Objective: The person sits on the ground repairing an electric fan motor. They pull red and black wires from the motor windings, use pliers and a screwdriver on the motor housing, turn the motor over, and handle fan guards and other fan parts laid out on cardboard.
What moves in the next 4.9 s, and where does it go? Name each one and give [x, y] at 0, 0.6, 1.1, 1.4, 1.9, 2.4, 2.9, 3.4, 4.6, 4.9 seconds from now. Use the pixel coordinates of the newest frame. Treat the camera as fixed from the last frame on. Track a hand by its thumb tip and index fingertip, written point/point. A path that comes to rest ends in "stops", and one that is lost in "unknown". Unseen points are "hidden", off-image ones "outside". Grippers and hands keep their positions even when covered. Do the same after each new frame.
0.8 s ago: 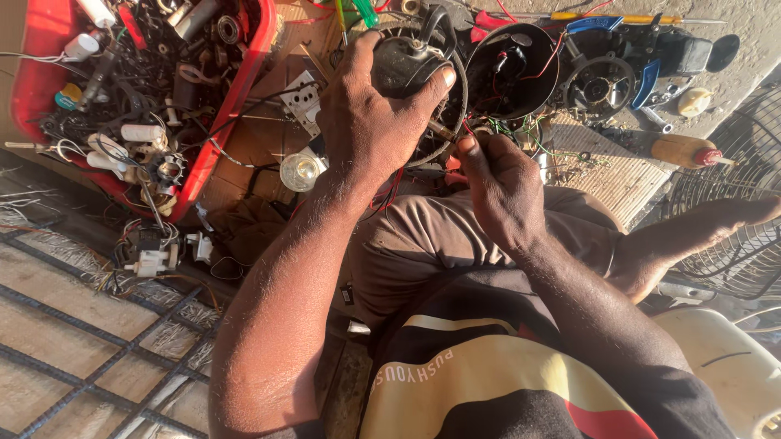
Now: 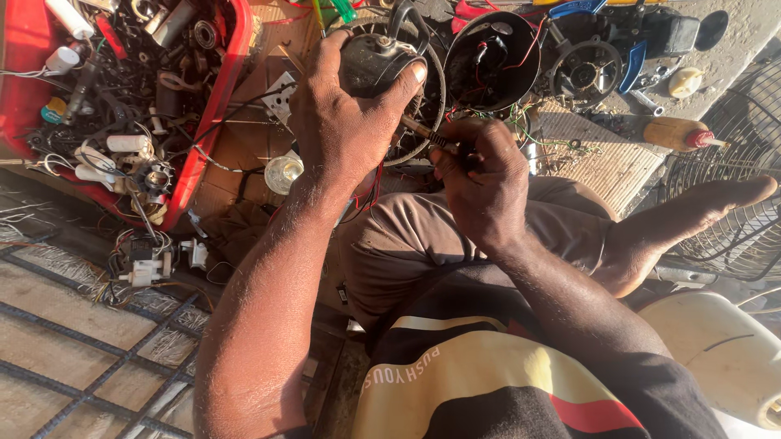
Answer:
black fan motor with copper windings: [378, 76] [370, 78] [387, 64] [396, 50] [398, 42] [377, 55] [382, 57] [380, 56] [392, 51] [389, 45]
black motor end cover with mounting bracket: [653, 33] [653, 33] [653, 33] [653, 33] [653, 33] [653, 33] [656, 24] [678, 25] [684, 60] [698, 51]
left hand: [418, 77]/[357, 32] [408, 77]/[352, 40] [422, 61]/[378, 24] [438, 42]/[376, 12] [438, 32]/outside [418, 45]/[364, 27] [416, 57]/[363, 27] [416, 43]/[377, 26] [425, 26]/outside [428, 21]/outside
right hand: [432, 152]/[446, 130] [434, 142]/[439, 153] [619, 203]/[658, 175] [628, 236]/[651, 243] [640, 236]/[622, 215] [576, 140]/[578, 105] outside [663, 5]/outside [651, 56]/[676, 26] [687, 56]/[738, 7]

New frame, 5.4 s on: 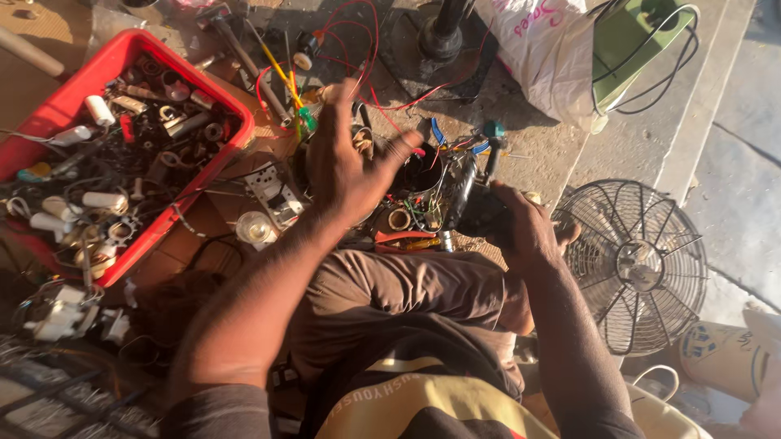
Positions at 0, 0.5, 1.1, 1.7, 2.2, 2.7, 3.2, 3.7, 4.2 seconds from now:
black motor end cover with mounting bracket: [482, 207] [436, 213] [471, 221] [494, 239] [490, 237] [476, 238] [460, 245] [468, 260] [446, 256]
red and black motor wires: [344, 212] [344, 212] [344, 204] [340, 188] [337, 190] [333, 214] [351, 218] [363, 217] [363, 217]
left hand: [410, 140]/[351, 90] [394, 150]/[450, 160] [335, 172]/[319, 174] [360, 214]/[347, 194] [326, 198]/[328, 194] [330, 243]/[336, 244] [366, 264]/[373, 251] [391, 255]/[398, 240] [388, 252]/[395, 233]
right hand: [501, 192]/[490, 190] [459, 218]/[477, 208] [483, 218]/[502, 221] [491, 235]/[509, 245] [479, 234]/[500, 244] [466, 236]/[488, 247] [465, 243]/[478, 252] [490, 260]/[486, 261] [465, 254]/[462, 254]

